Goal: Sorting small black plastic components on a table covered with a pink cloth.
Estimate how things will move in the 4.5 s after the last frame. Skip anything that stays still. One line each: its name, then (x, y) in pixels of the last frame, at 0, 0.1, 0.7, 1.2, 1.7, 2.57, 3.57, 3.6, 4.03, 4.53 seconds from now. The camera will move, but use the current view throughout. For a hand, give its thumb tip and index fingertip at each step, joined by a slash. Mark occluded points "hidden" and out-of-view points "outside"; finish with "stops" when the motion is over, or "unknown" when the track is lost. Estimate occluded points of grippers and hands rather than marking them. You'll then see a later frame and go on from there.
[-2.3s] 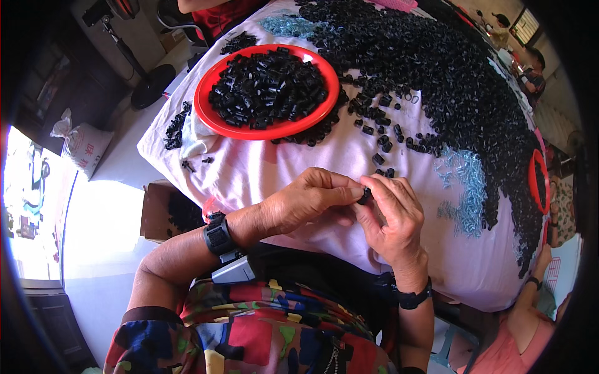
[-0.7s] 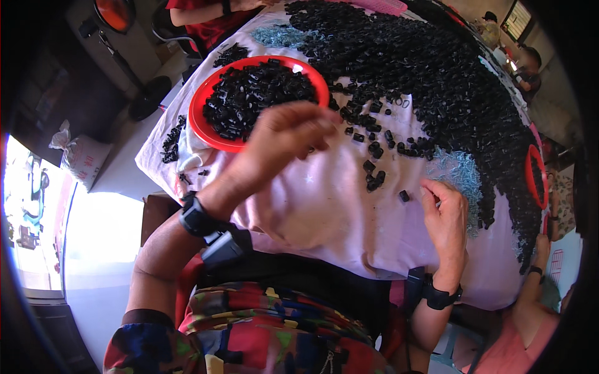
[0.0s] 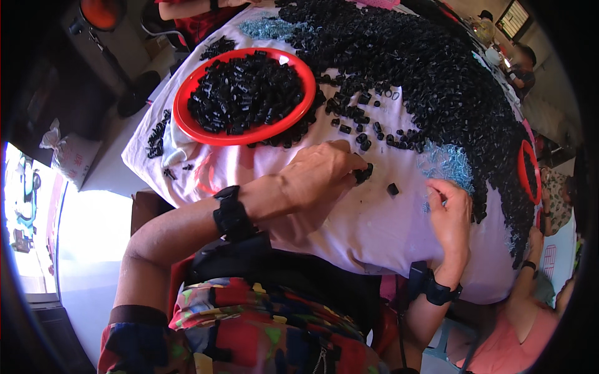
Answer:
black plastic cylindrical housing: (360, 177) (360, 180) (362, 178) (352, 177) (339, 181) (335, 188) (316, 176) (318, 176) (331, 189) (333, 191)
tiny light-blue pin: hidden hidden hidden (394, 188) (353, 180) (343, 189) hidden hidden hidden hidden
small black plastic insert: hidden hidden hidden hidden hidden hidden (345, 177) (347, 177) (341, 190) (344, 189)
left hand: (350, 181)/(358, 169) (350, 180)/(355, 170) (357, 186)/(363, 173) (350, 184)/(351, 171) (335, 185)/(349, 179) (333, 177)/(340, 192) (313, 165)/(324, 176) (313, 166)/(324, 176) (331, 185)/(339, 190) (333, 191)/(342, 192)
right hand: (427, 192)/(428, 183) (431, 194)/(432, 185) (424, 192)/(425, 188) (402, 189)/(400, 186) (361, 179)/(358, 174) (351, 193)/(348, 184) (356, 183)/(354, 171) (352, 184)/(351, 174) (346, 193)/(345, 180) (352, 194)/(349, 181)

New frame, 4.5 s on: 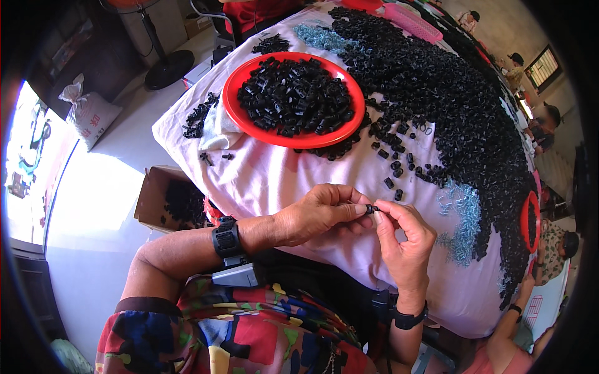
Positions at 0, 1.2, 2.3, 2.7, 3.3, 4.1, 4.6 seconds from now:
black plastic cylindrical housing: (368, 209) (366, 217) (371, 215) (369, 217) (367, 221) (370, 214) (371, 215)
left hand: (364, 208)/(370, 210) (363, 220)/(363, 218) (367, 217)/(369, 218) (367, 219)/(369, 219) (362, 226)/(363, 219) (367, 214)/(370, 216) (366, 216)/(369, 216)
right hand: (381, 214)/(382, 202) (378, 220)/(379, 213) (386, 218)/(386, 210) (382, 223)/(383, 215) (378, 226)/(380, 220) (381, 220)/(384, 208) (382, 219)/(382, 210)

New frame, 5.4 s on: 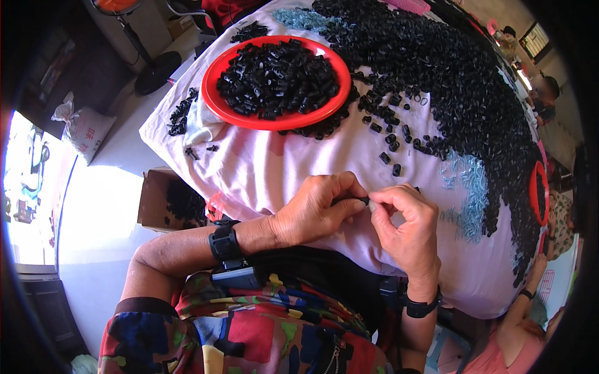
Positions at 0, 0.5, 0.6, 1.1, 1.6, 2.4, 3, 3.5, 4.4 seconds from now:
black plastic cylindrical housing: (364, 200) (370, 197) (370, 198) (367, 204) (366, 189) (371, 193) stops
left hand: (360, 205)/(360, 201) (367, 198)/(371, 199) (368, 201)/(369, 200) (361, 214)/(360, 204) (366, 192)/(367, 191) (370, 187)/(375, 197) (368, 195)/(373, 210) (364, 183)/(375, 197) (366, 189)/(375, 204)
right hand: (375, 203)/(376, 195) (383, 201)/(379, 191) (383, 202)/(380, 193) (380, 208)/(379, 200) (375, 202)/(375, 179) (366, 201)/(374, 173) (367, 205)/(371, 183) (368, 198)/(376, 177) (363, 201)/(373, 176)

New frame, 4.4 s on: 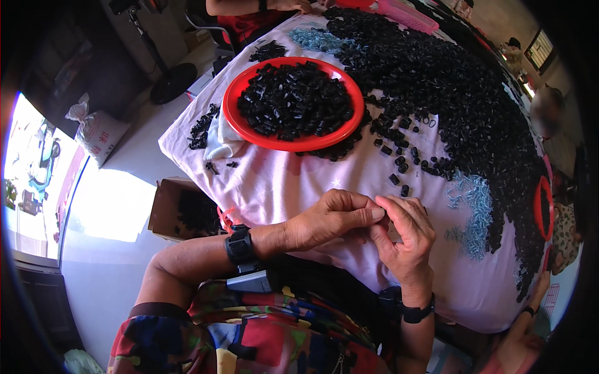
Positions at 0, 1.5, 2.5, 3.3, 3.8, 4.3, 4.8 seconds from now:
black plastic cylindrical housing: (394, 179) (394, 179) (394, 179) (400, 183) (398, 185) (395, 188) (390, 208)
tiny light-blue pin: hidden hidden hidden hidden hidden (437, 227) (421, 210)
left hand: (376, 207)/(384, 221) (372, 206)/(381, 221) (297, 79)/(304, 85) (396, 193)/(404, 174) (397, 199)/(404, 182) (392, 195)/(394, 187) (388, 213)/(396, 210)
right hand: (373, 219)/(382, 196) (375, 221)/(381, 192) (409, 203)/(411, 192) (448, 213)/(450, 204) (439, 219)/(441, 208) (440, 232)/(442, 227) (426, 216)/(429, 210)

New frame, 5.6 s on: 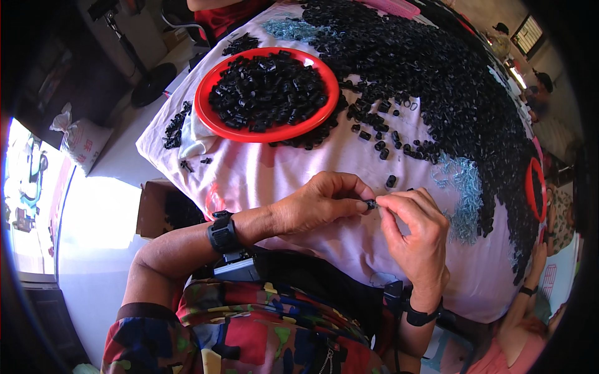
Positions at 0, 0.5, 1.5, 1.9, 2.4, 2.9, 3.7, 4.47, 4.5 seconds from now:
black plastic cylindrical housing: (370, 204) (371, 203) (355, 193) (358, 196) (357, 202) (360, 205) stops
small black plastic insert: hidden hidden (367, 141) (380, 165) (366, 200) (365, 206) (360, 210) (370, 204) (370, 204)
left hand: (366, 209)/(373, 205) (364, 205)/(374, 202) (349, 196)/(358, 195) (351, 200)/(360, 198) (352, 206)/(360, 199) (353, 210)/(359, 204) (351, 216)/(352, 210) (360, 206)/(362, 205) (360, 205)/(363, 206)
right hand: (388, 207)/(386, 199) (391, 205)/(386, 190) (368, 139)/(366, 135) (388, 168)/(385, 162) (370, 204)/(372, 189) (374, 207)/(370, 195) (367, 214)/(367, 207) (374, 209)/(375, 199) (375, 209)/(375, 199)

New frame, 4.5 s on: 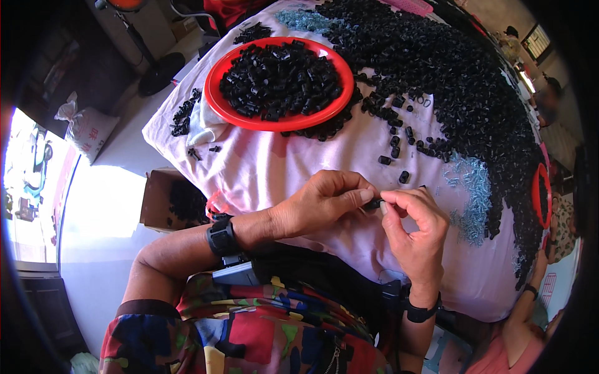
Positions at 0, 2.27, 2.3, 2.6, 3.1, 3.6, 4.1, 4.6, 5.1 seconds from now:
black plastic cylindrical housing: (371, 205) (368, 209) (368, 209) (367, 206) (373, 203) (368, 206) (371, 198) (376, 194) (379, 194)
left hand: (372, 199)/(375, 202) (360, 212)/(366, 207) (360, 212)/(365, 207) (358, 210)/(361, 200) (368, 208)/(372, 204) (363, 212)/(365, 210) (368, 202)/(369, 200) (375, 196)/(376, 202) (373, 192)/(378, 203)
right hand: (387, 205)/(388, 194) (380, 213)/(381, 205) (380, 213)/(381, 205) (379, 208)/(380, 202) (384, 209)/(387, 202) (380, 213)/(381, 206) (379, 205)/(380, 190) (372, 212)/(377, 179) (371, 205)/(378, 176)

